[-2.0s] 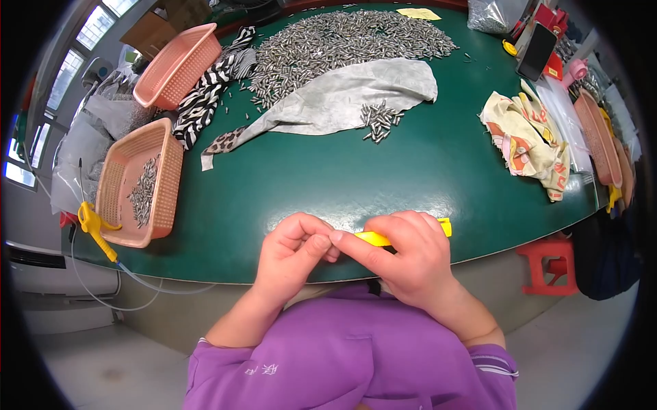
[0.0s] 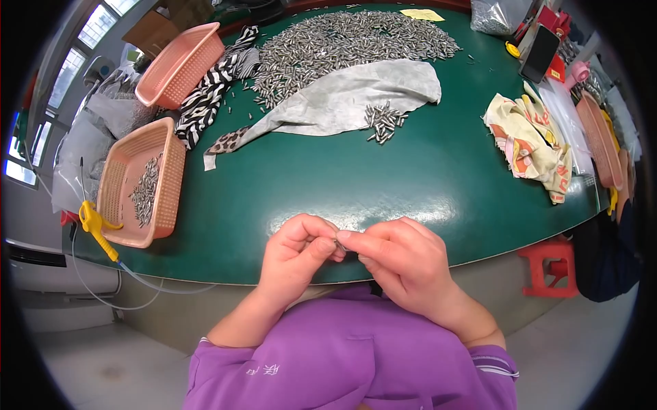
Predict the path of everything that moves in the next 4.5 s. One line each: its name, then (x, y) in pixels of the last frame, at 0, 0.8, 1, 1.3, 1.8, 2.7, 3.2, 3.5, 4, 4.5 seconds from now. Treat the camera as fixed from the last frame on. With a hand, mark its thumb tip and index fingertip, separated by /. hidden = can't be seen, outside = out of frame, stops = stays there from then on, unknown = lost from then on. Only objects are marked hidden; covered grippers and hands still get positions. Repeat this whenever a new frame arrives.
yellow utility knife: (382, 246) (395, 229) (385, 235) (395, 235) (400, 233) (405, 225) (390, 248) (386, 248) (395, 243) (391, 243)
small metal pin: hidden hidden hidden hidden hidden (308, 183) (338, 238) (341, 242) stops
left hand: (327, 240)/(332, 237) (324, 241)/(332, 243) (319, 239)/(326, 239) (180, 193)/(173, 185) (315, 134)/(320, 127) (303, 182)/(303, 171) (332, 243)/(330, 227) (332, 244)/(330, 232) (337, 246)/(334, 238) (336, 245)/(332, 238)
right hand: (364, 256)/(345, 235) (380, 230)/(383, 210) (375, 236)/(377, 225) (375, 239)/(376, 224) (370, 240)/(367, 214) (364, 240)/(366, 208) (375, 253)/(360, 231) (370, 256)/(355, 234) stops

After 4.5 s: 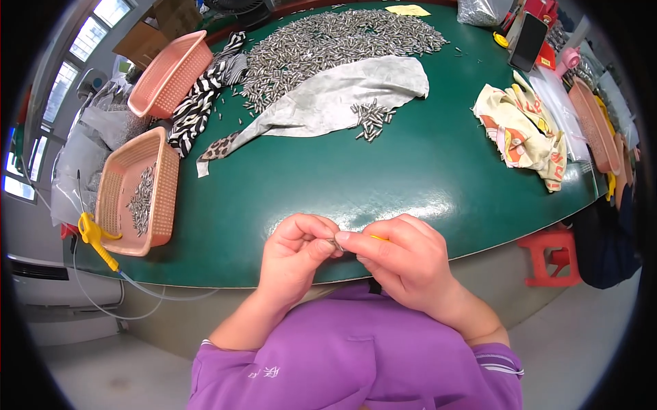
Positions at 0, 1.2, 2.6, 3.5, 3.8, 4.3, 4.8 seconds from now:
yellow utility knife: (382, 240) (394, 230) (379, 241) (379, 243) (386, 236) (384, 241) (393, 226)
right hand: (360, 257)/(344, 237) (370, 243)/(351, 221) (361, 254)/(339, 230) (362, 254)/(341, 234) (367, 249)/(344, 228) (363, 253)/(340, 232) (375, 232)/(370, 206)

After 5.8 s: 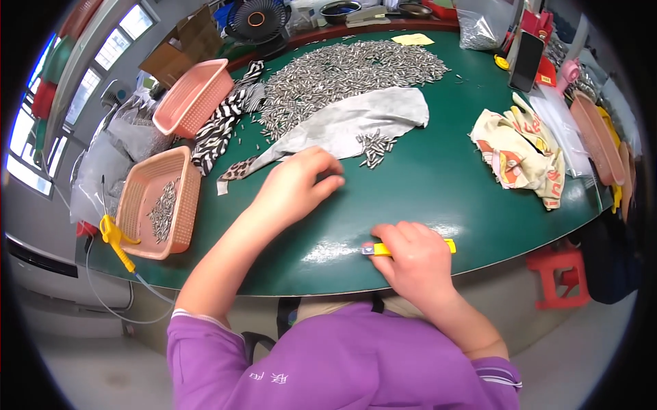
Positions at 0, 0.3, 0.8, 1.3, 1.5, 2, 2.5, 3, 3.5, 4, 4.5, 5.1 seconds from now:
yellow utility knife: (402, 248) (401, 247) (395, 245) (360, 267) (361, 270) (363, 266) (361, 270) (372, 259) (364, 264) (371, 256) (363, 263) (365, 265)
small metal pin: hidden hidden (325, 244) (326, 265) (326, 263) (327, 271) stops
left hand: (336, 183)/(331, 174) (355, 162)/(350, 158) (322, 247)/(323, 231) (324, 268)/(325, 260) (323, 267)/(322, 257) (324, 268)/(325, 264) (323, 267)/(323, 264) (325, 268)/(325, 265) (322, 265)/(323, 261) (322, 263)/(327, 265) (321, 262)/(326, 266) (320, 262)/(324, 270)
right hand: (374, 252)/(384, 240) (372, 252)/(378, 239) (383, 246)/(382, 233) (359, 273)/(337, 253) (352, 275)/(331, 256) (351, 281)/(327, 262) (350, 279)/(332, 259) (361, 269)/(332, 251) (352, 280)/(331, 261) (362, 269)/(337, 251) (353, 277)/(330, 259) (352, 278)/(330, 260)

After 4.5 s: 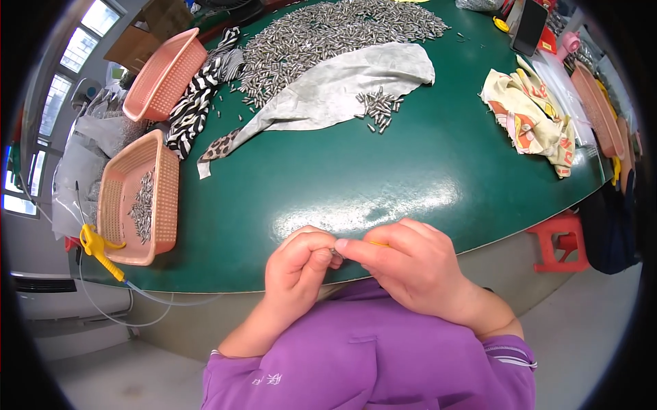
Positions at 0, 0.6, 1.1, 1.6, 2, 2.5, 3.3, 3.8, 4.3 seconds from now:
yellow utility knife: (382, 245) (384, 246) (391, 234) (385, 246) (387, 237) (395, 260) (419, 229) (454, 199) (522, 137)
left hand: (331, 246)/(336, 250) (330, 247)/(335, 255) (332, 249)/(338, 256) (329, 246)/(334, 254) (327, 249)/(336, 255) (326, 248)/(333, 247) (293, 238)/(299, 240) (128, 214)/(131, 217) (281, 221)/(274, 221)
right hand: (370, 261)/(344, 245) (369, 262)/(345, 246) (373, 250)/(348, 230) (367, 260)/(343, 245) (375, 245)/(363, 220) (372, 259)/(350, 243) (406, 225)/(405, 215) (438, 192)/(440, 178) (512, 140)/(520, 119)

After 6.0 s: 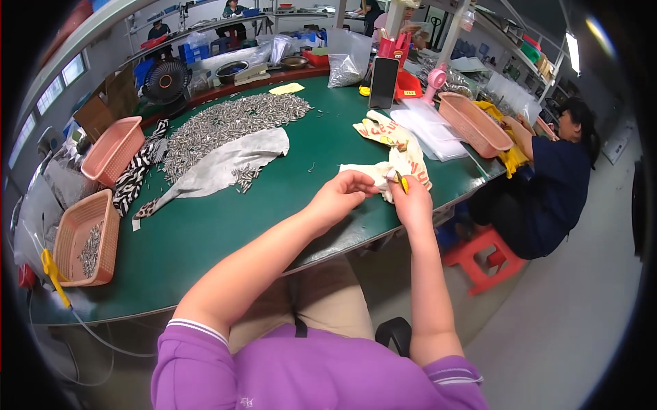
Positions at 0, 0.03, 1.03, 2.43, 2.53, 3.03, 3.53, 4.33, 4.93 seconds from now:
yellow utility knife: (403, 184) (405, 184) (373, 204) (375, 210) (374, 206) (373, 209) (366, 207) (311, 234) (258, 250)
cream printed cloth: (398, 159) (400, 159) (390, 163) stops
left hand: (366, 196)/(372, 182) (364, 195)/(370, 182) (215, 264)/(196, 233) (215, 270)/(201, 245) (215, 270)/(201, 244) (216, 272)/(201, 247) (211, 264)/(199, 238) (219, 200)/(217, 194) (219, 264)/(219, 255)
right hand: (389, 181)/(394, 180) (390, 182)/(395, 180) (359, 199)/(357, 189) (360, 204)/(359, 194) (360, 202)/(359, 191) (363, 203)/(360, 195) (359, 200)/(356, 188) (290, 231)/(288, 221) (259, 260)/(241, 232)

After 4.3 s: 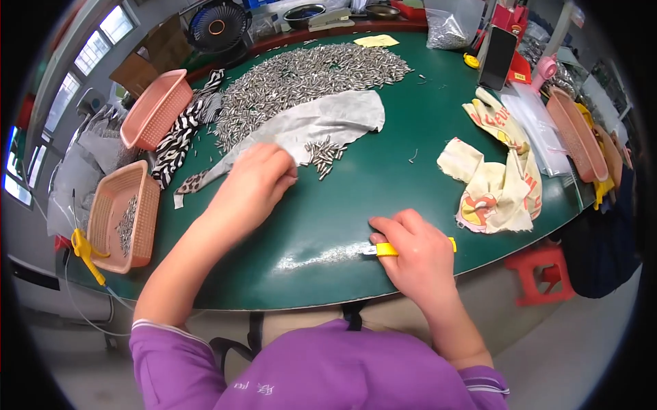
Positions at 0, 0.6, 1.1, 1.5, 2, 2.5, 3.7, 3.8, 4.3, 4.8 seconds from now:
yellow utility knife: (402, 248) (335, 269) (321, 271) (318, 274) (320, 272) (329, 259) hidden hidden (322, 264) (322, 267)
left hand: (288, 184)/(286, 177) (282, 273)/(283, 264) (276, 269)/(282, 264) (276, 269)/(281, 266) (278, 270)/(280, 267) (283, 271)/(287, 271) (273, 268)/(285, 274) (275, 268)/(286, 274) (276, 274)/(286, 285) (273, 270)/(286, 282)
right hand: (377, 238)/(377, 225) (334, 277)/(317, 247) (313, 278)/(290, 259) (309, 283)/(287, 264) (312, 280)/(289, 260) (314, 273)/(288, 256) (309, 285)/(286, 266) (308, 286)/(285, 267) (308, 281)/(283, 265) (309, 288)/(286, 272)

